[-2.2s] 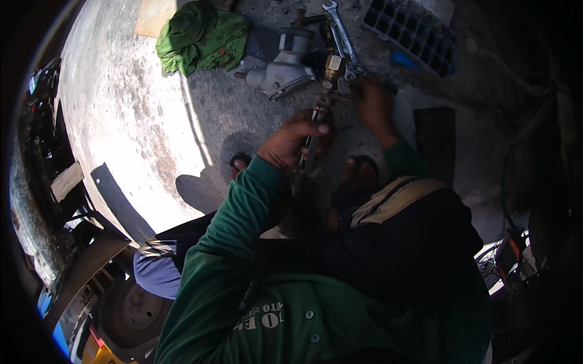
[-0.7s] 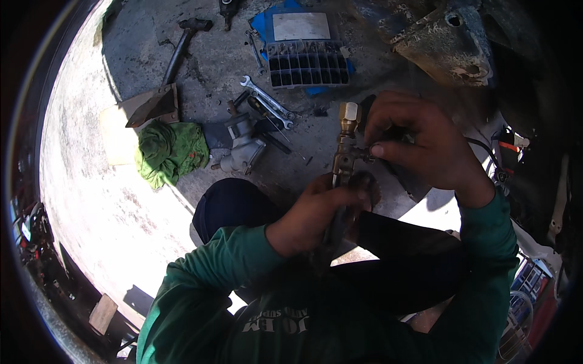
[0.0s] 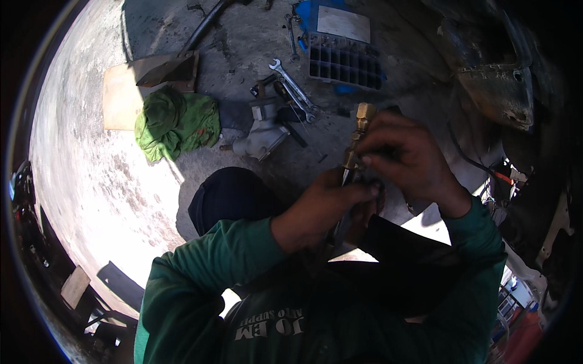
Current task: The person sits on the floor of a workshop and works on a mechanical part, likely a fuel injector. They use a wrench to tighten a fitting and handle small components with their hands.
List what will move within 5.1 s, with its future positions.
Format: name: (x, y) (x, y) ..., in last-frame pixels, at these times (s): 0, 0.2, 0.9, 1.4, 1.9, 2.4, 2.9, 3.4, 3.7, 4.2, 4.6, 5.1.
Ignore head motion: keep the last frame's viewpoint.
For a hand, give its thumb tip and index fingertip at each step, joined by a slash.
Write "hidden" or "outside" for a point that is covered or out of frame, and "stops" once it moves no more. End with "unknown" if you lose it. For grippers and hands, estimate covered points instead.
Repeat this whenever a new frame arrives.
brass-ended gas cutting torch: (347, 180) (349, 182) (348, 184) (349, 184) (351, 181) (350, 181) (352, 181) (354, 181) (355, 181) (351, 180) (345, 181) (330, 174)
left hand: (374, 190)/(375, 189) (375, 193)/(374, 193) (375, 194)/(374, 195) (377, 194)/(373, 195) (374, 195)/(369, 193) (373, 198)/(368, 189) (374, 200)/(370, 188) (374, 200)/(370, 185) (376, 199)/(373, 179) (377, 201)/(375, 195) (374, 208)/(371, 204) (354, 196)/(354, 188)
right hand: (373, 160)/(364, 152) (378, 161)/(368, 151) (380, 163)/(368, 153) (380, 164)/(368, 154) (374, 158)/(370, 148) (371, 160)/(368, 150) (372, 158)/(370, 149) (374, 157)/(371, 148) (375, 156)/(374, 146) (379, 162)/(371, 152) (381, 164)/(379, 151) (365, 110)/(363, 107)

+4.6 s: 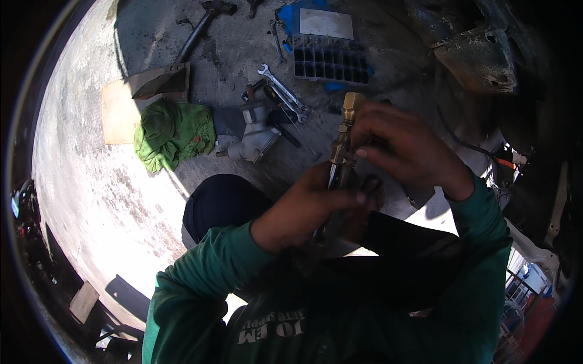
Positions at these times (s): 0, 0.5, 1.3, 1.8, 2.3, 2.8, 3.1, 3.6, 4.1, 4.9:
brass-ended gas cutting torch: (334, 171) (318, 164) (228, 122) (232, 125) (280, 166) (327, 163) (338, 158) (336, 169) stops
small metal valve stem: hidden hidden hidden hidden hidden (310, 117) (302, 126) (330, 109) (349, 94) (359, 91)
left hand: (364, 195)/(362, 192) (342, 184)/(342, 177) (229, 107)/(250, 106) (222, 109)/(239, 103) (303, 161)/(298, 148) (334, 169)/(327, 157) (342, 163)/(334, 152) (326, 102)/(338, 103) (343, 102)/(337, 94) (349, 99)/(345, 91)
right hand: (367, 149)/(363, 136) (351, 102)/(350, 99) (320, 21)/(320, 16) (322, 157)/(322, 154) (339, 135)/(331, 130) (318, 114)/(305, 111) (315, 121)/(300, 118) (343, 110)/(333, 105) (367, 93)/(355, 88) (371, 95)/(361, 86)

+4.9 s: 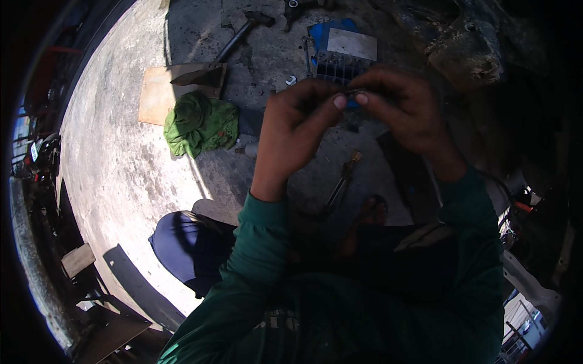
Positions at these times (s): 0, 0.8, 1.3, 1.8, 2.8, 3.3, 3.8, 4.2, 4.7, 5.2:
left hand: (341, 99)/(341, 94) (338, 97)/(339, 101) (341, 97)/(341, 104) (344, 102)/(344, 103) (344, 101)/(340, 101) (341, 100)/(339, 99) (345, 102)/(341, 100) (347, 102)/(344, 104) (346, 103)/(344, 103) (351, 109)/(346, 106)

